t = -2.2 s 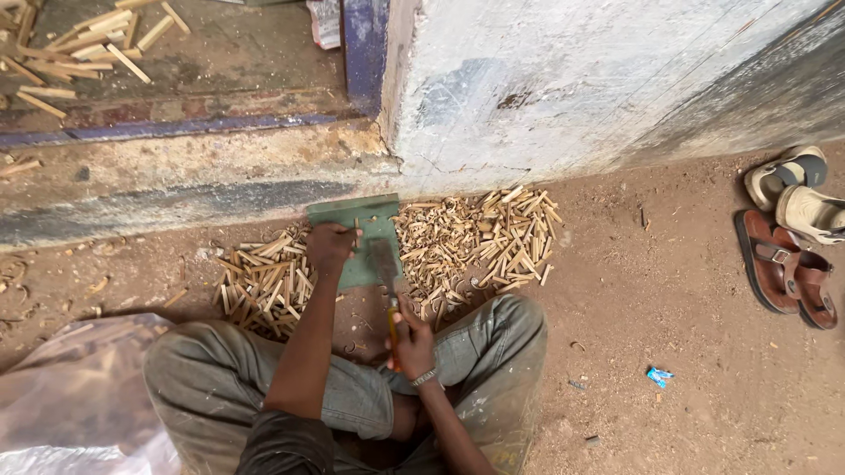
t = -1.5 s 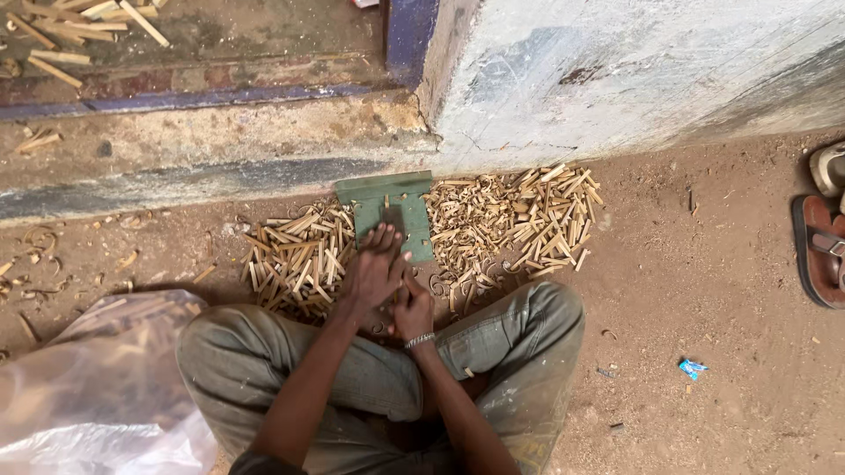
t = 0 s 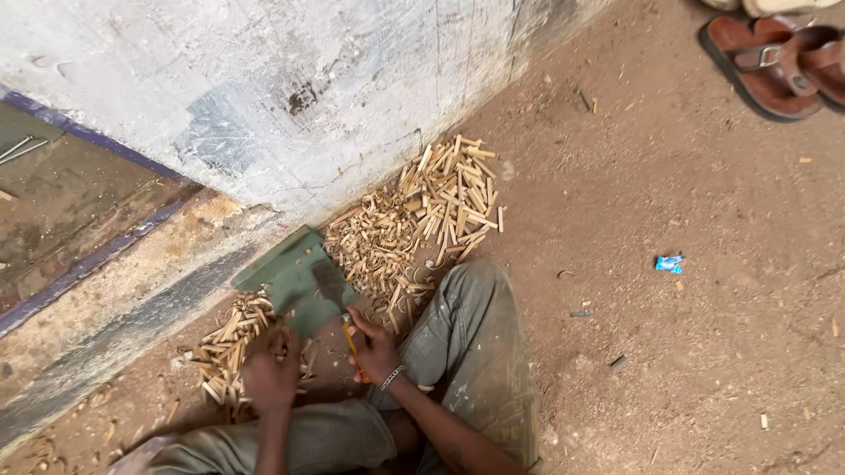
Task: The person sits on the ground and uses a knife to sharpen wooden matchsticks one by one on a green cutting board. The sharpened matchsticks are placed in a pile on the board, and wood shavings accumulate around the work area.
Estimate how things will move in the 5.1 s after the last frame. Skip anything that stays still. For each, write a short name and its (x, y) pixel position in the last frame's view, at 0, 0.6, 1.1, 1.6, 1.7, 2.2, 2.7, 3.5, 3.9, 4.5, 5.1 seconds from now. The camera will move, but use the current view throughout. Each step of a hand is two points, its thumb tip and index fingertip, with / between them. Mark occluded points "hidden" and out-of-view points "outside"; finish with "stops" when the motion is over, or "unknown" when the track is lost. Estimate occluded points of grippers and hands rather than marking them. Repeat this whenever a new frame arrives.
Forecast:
chisel with yellow-orange handle: (345, 318) (336, 323) (362, 310) (364, 323) (366, 323) (363, 297) (392, 293) (375, 319) (362, 304) (376, 306) (349, 323)
small wooden stick: hidden hidden (296, 269) (305, 268) (305, 268) (305, 268) (313, 261) (325, 265) hidden hidden hidden
left hand: (294, 331)/(277, 324) (442, 224)/(438, 211) (303, 271)/(297, 269) (338, 317)/(329, 298) (354, 322)/(345, 294) (342, 292)/(342, 260) (328, 254)/(323, 256) (376, 300)/(351, 284) (348, 274)/(331, 259) (290, 307)/(274, 300) (420, 217)/(419, 199)
right hand: (349, 329)/(345, 307) (346, 352)/(343, 330) (366, 326)/(366, 300) (369, 338)/(366, 311) (372, 338)/(367, 310) (372, 306)/(365, 285) (400, 303)/(396, 284) (384, 332)/(382, 310) (366, 313)/(364, 294) (382, 316)/(378, 296) (357, 342)/(352, 319)

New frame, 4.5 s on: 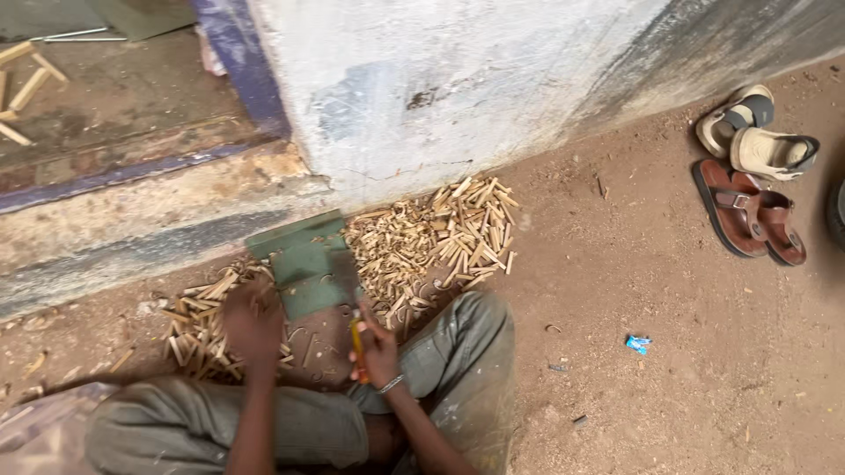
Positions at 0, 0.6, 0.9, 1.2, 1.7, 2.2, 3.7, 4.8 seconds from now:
chisel with yellow-orange handle: (355, 313) (323, 322) (322, 322) (338, 313) (344, 317) (346, 315) (369, 300) (310, 324)
small wooden stick: hidden hidden (425, 260) (297, 256) (305, 252) (305, 252) (312, 251) hidden
left hand: (274, 288)/(260, 276) (424, 241)/(427, 224) (421, 262)/(423, 254) (302, 265)/(295, 263) (319, 288)/(304, 272) (359, 306)/(326, 272) (317, 259)/(307, 248) (461, 251)/(463, 246)
right hand: (360, 324)/(359, 303) (326, 343)/(327, 319) (327, 339)/(328, 313) (341, 328)/(340, 305) (349, 334)/(349, 306) (348, 334)/(349, 314) (380, 313)/(376, 294) (336, 321)/(335, 294)

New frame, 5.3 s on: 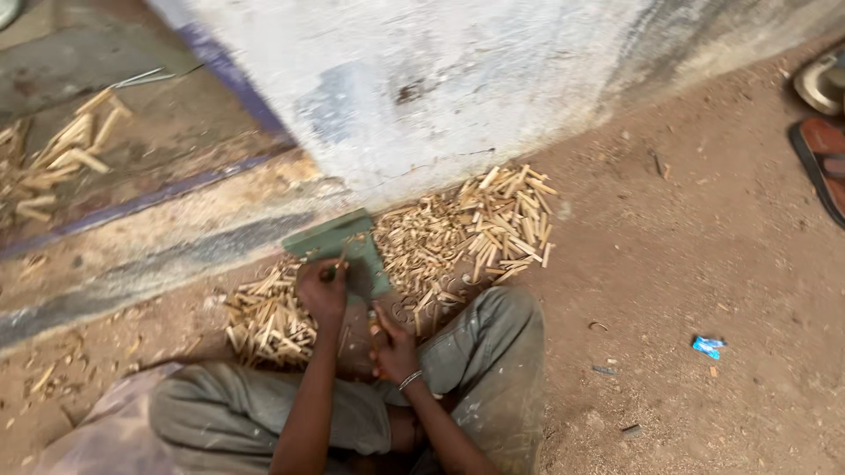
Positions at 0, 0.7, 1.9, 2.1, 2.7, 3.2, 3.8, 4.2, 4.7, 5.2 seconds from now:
chisel with yellow-orange handle: (371, 311) (407, 302) (403, 315) (401, 308) (402, 303) (406, 307) (421, 291) stops
small wooden stick: (341, 261) (354, 244) (347, 247) (347, 247) (347, 247) (347, 247) (347, 247) (365, 239) (345, 245) (344, 257)
left hand: (344, 261)/(336, 258) (375, 247)/(364, 251) (400, 301)/(391, 283) (396, 288)/(390, 270) (395, 288)/(387, 268) (399, 294)/(392, 275) (364, 260)/(362, 249) (381, 243)/(378, 234) (365, 253)/(361, 237) (366, 255)/(355, 233)
right hand: (375, 331)/(373, 306) (409, 316)/(412, 293) (403, 334)/(409, 310) (406, 328)/(411, 308) (407, 319)/(407, 297) (410, 326)/(410, 305) (430, 302)/(427, 282) (427, 306)/(427, 285) stops

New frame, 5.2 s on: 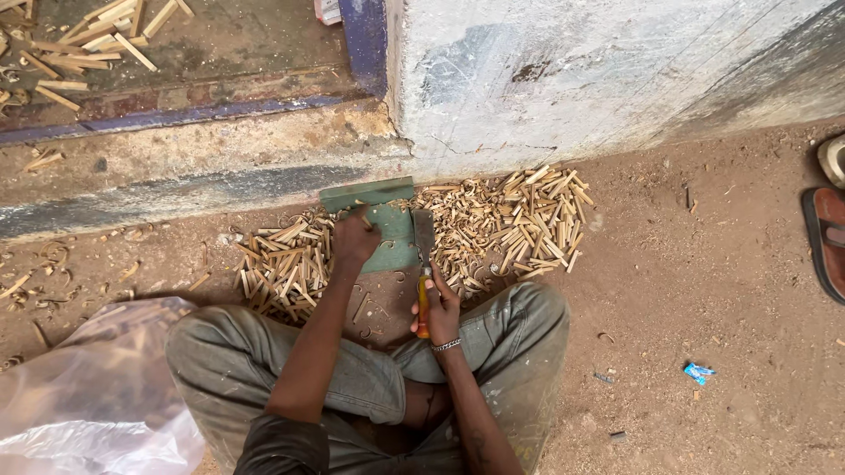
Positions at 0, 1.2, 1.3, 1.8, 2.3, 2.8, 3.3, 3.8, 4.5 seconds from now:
chisel with yellow-orange handle: (425, 268) (395, 289) (397, 289) (399, 273) (425, 272) (399, 280) (386, 269) (399, 268) (389, 280)
small wooden stick: (366, 220) (378, 216) (378, 216) (378, 216) (378, 216) (376, 220) (376, 276) (365, 210) (376, 214)
left hand: (380, 223)/(372, 197) (398, 269)/(384, 248) (398, 267)/(385, 248) (398, 245)/(388, 225) (366, 240)/(369, 226) (376, 236)/(376, 213) (379, 286)/(383, 267) (369, 218)/(366, 211) (386, 250)/(382, 240)
right hand: (427, 282)/(430, 262) (396, 304)/(401, 278) (397, 304)/(400, 279) (402, 286)/(404, 266) (431, 288)/(430, 266) (398, 293)/(401, 269) (385, 295)/(398, 265) (396, 290)/(407, 267) (393, 303)/(398, 276)

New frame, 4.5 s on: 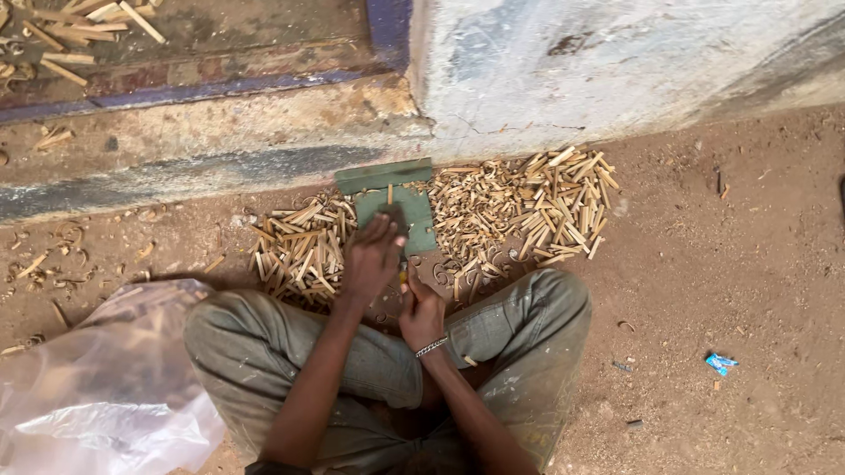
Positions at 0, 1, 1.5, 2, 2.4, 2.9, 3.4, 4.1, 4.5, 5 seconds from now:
chisel with yellow-orange handle: (403, 263) (417, 237) (425, 251) (404, 250) (396, 252) (376, 252) (359, 261) (368, 252) (395, 245) (420, 249)
small wooden stick: (389, 195) (390, 191) (391, 189) (369, 239) hidden hidden hidden hidden hidden hidden
small wooden stick: hidden hidden hidden hidden hidden hidden (547, 222) (505, 262) (396, 214) (388, 196)
left hand: (399, 233)/(395, 222) (411, 200)/(410, 180) (391, 192)/(386, 180) (366, 249)/(368, 231) (302, 245)/(288, 227) (466, 245)/(478, 226) (505, 230)/(522, 232) (487, 259)/(494, 245) (388, 221)/(383, 200) (393, 187)/(388, 186)
right hand: (406, 286)/(412, 259) (418, 250)/(425, 235) (428, 271)/(434, 247) (403, 272)/(411, 247) (393, 275)/(405, 247) (367, 286)/(378, 260) (347, 293)/(360, 269) (356, 285)/(370, 266) (394, 269)/(403, 247) (417, 272)/(428, 246)

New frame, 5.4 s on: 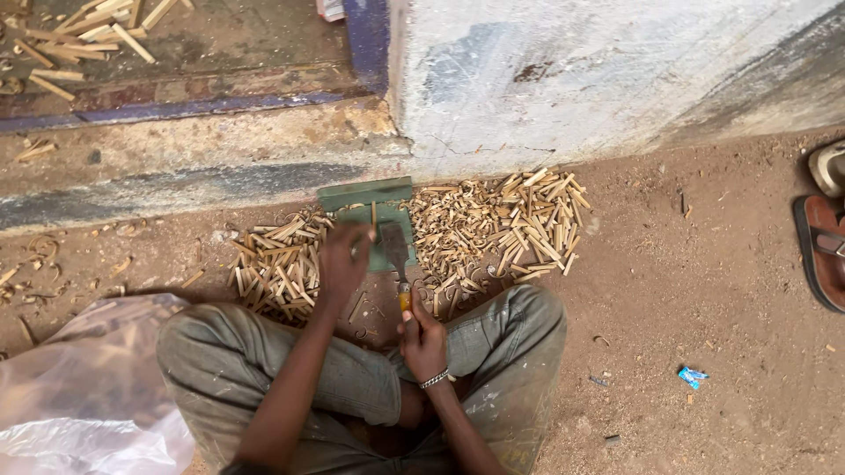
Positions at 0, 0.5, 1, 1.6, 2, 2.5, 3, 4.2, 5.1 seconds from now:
chisel with yellow-orange handle: (403, 284) (401, 285) (402, 269) (405, 283) (407, 275) (422, 261) (419, 276) (404, 272) (414, 272)
left hand: (369, 233)/(371, 226) (400, 275)/(387, 254) (402, 258)/(390, 239) (399, 276)/(393, 252) (405, 267)/(395, 246) (365, 229)/(372, 212) (384, 215)/(380, 216) (406, 266)/(400, 238) (382, 214)/(386, 198)
right hand: (405, 314)/(413, 285) (402, 312)/(411, 288) (405, 296)/(411, 274) (410, 308)/(414, 285) (411, 302)/(417, 279) (427, 284)/(430, 261) (424, 300)/(429, 276) (405, 297)/(412, 275) (419, 295)/(423, 274)

